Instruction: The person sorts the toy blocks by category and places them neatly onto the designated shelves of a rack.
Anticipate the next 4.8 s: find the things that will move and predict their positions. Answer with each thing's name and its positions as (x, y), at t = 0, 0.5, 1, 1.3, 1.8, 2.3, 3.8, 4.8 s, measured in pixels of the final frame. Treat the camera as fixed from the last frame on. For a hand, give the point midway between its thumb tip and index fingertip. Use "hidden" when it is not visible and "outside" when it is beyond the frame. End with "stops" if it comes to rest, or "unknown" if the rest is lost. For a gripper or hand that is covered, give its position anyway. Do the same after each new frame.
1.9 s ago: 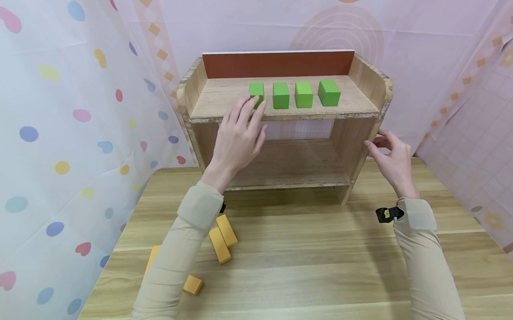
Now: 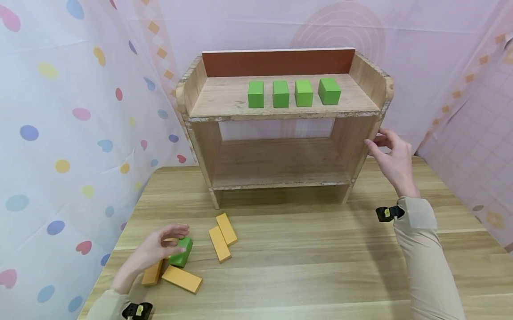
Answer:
green block: (181, 252) (185, 251) (189, 248) (190, 250) (192, 247) (196, 227) (213, 147) (221, 107)
left hand: (178, 236) (176, 242) (182, 243) (184, 248) (184, 244) (185, 226) (200, 147) (208, 106)

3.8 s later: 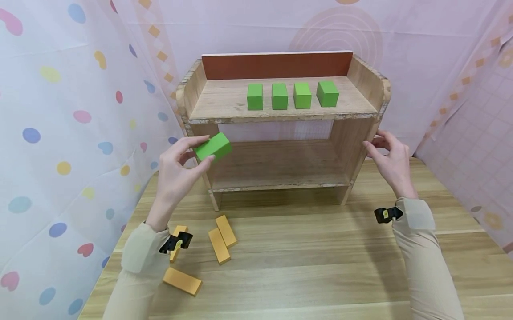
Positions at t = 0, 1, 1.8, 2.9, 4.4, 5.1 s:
green block: (212, 148) (220, 109) (226, 108) (230, 95) stops
left hand: (199, 148) (208, 108) (211, 118) (228, 107) (218, 191) (216, 217)

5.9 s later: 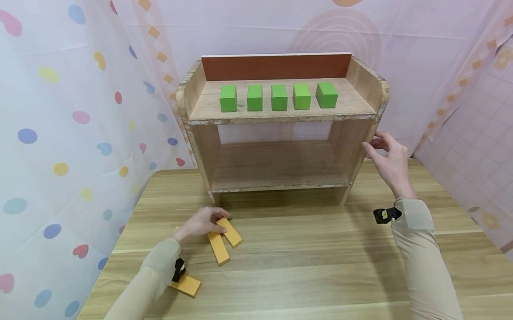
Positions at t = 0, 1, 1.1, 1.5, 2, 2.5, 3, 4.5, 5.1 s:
flat orange block: (229, 232) (238, 229) (239, 229) (241, 226) (252, 217) (267, 201) (288, 194) (305, 179) (309, 173)
left hand: (218, 222) (220, 225) (221, 225) (224, 222) (234, 215) (248, 201) (268, 194) (287, 187) (303, 192)

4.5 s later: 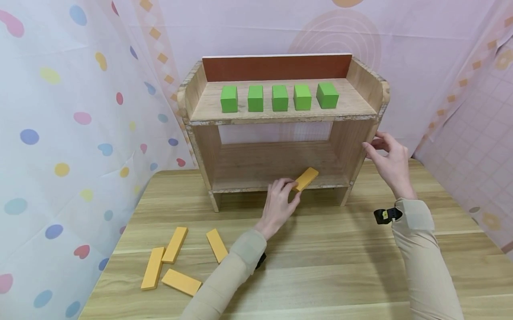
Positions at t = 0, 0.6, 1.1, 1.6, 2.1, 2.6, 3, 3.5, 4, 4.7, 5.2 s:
flat orange block: (305, 180) (310, 173) (313, 169) stops
flat orange block: (217, 245) (217, 245) (217, 245) (217, 245) (217, 245) (217, 245) (217, 245) (217, 245) (217, 245) (225, 241) (228, 237)
left hand: (287, 188) (303, 193) (309, 190) (311, 191) (299, 200) (275, 215) (249, 220) (221, 224) (209, 232) stops

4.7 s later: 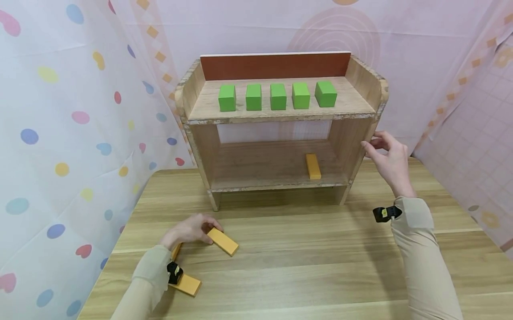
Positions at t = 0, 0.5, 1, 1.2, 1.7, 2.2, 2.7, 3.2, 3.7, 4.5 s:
flat orange block: (223, 241) (226, 237) (235, 227) (241, 220) (258, 206) (269, 191) (276, 185) (281, 179) (281, 178) (288, 173)
left hand: (206, 237) (209, 234) (217, 225) (223, 220) (239, 207) (250, 194) (258, 189) (263, 183) (263, 186) (279, 191)

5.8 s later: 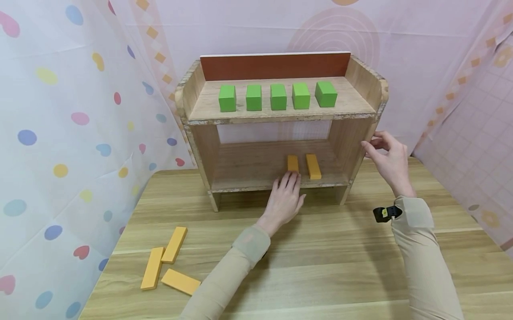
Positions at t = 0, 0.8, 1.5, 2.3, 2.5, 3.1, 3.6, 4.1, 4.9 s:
flat orange block: (181, 282) (181, 282) (181, 282) (181, 282) (181, 282) (182, 284) (199, 271) (203, 265) (217, 255)
flat orange block: (174, 244) (174, 244) (174, 244) (174, 244) (174, 244) (174, 244) (179, 236) stops
left hand: (290, 184) (283, 191) (248, 204) (201, 237) (190, 247) (172, 273) (187, 266) (188, 267) (202, 255)

